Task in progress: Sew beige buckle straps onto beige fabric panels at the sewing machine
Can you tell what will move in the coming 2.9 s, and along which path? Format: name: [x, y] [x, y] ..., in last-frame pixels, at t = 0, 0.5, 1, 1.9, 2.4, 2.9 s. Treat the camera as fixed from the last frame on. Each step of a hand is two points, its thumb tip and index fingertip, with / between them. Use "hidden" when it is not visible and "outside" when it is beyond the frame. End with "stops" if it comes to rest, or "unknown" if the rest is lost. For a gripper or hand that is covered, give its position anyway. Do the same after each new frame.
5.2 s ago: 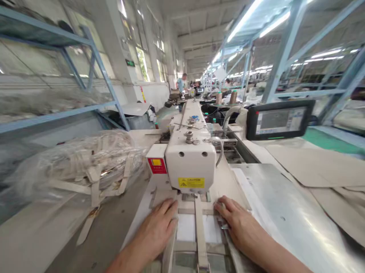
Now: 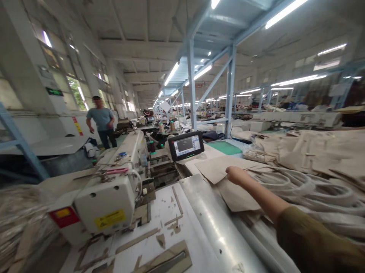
beige fabric panel with handle: [224, 168] [171, 223] [158, 235] [138, 224] [138, 229] [142, 224]

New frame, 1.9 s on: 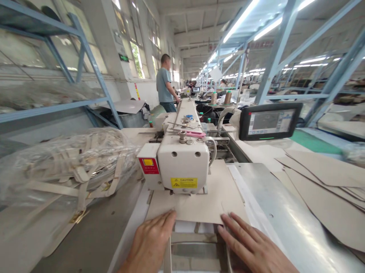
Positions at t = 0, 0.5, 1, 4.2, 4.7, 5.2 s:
beige fabric panel with handle: [202, 196] [202, 200] [202, 195] [190, 193] [190, 193] [207, 188]
beige buckle strap: [77, 217] [77, 217] [77, 217] [76, 204] [122, 218] [180, 235]
left hand: [158, 231]/[176, 217] [169, 233]/[182, 222] [163, 215]/[179, 206] [79, 209]/[76, 209] outside unknown
right hand: [236, 264]/[220, 231] [235, 253]/[221, 220] [232, 237]/[218, 207] unknown

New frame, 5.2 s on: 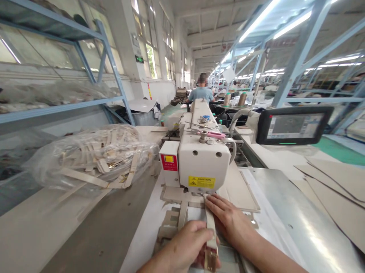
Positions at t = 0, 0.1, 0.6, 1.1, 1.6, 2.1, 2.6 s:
beige fabric panel with handle: [220, 190] [220, 190] [219, 190] [217, 193] [216, 192] [216, 194] [213, 196]
beige buckle strap: [193, 232] [212, 240] [211, 238] [209, 241] [203, 243] [210, 248] [201, 246]
right hand: [217, 213]/[204, 201] [215, 213]/[203, 200] [214, 204]/[206, 200] [214, 211]/[205, 203] [210, 210]/[202, 202] [213, 214]/[205, 204] [239, 241]/[210, 227]

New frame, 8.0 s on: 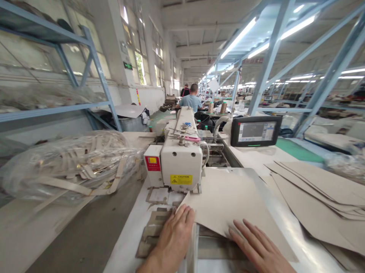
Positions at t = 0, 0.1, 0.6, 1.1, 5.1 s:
beige fabric panel with handle: [231, 206] [226, 209] [199, 186] [200, 189] [201, 188]
left hand: [182, 225]/[194, 213] [175, 235]/[190, 219] [164, 206]/[174, 195] [173, 210]/[174, 194] [199, 249]/[195, 232]
right hand: [241, 260]/[225, 233] [241, 257]/[223, 234] [212, 197]/[209, 197] [218, 219]/[213, 199] [204, 222]/[197, 209]

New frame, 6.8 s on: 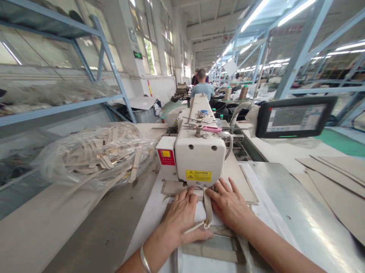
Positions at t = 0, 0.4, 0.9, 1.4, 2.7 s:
beige buckle strap: [207, 222] [204, 231] [203, 232] [211, 244] [213, 224]
left hand: [208, 239]/[198, 199] [208, 244]/[195, 204] [206, 244]/[193, 204] [209, 245]/[194, 209] [215, 229]/[216, 225]
right hand: [213, 199]/[205, 192] [211, 203]/[203, 196] [207, 204]/[201, 197] [210, 208]/[203, 200] [245, 222]/[224, 207]

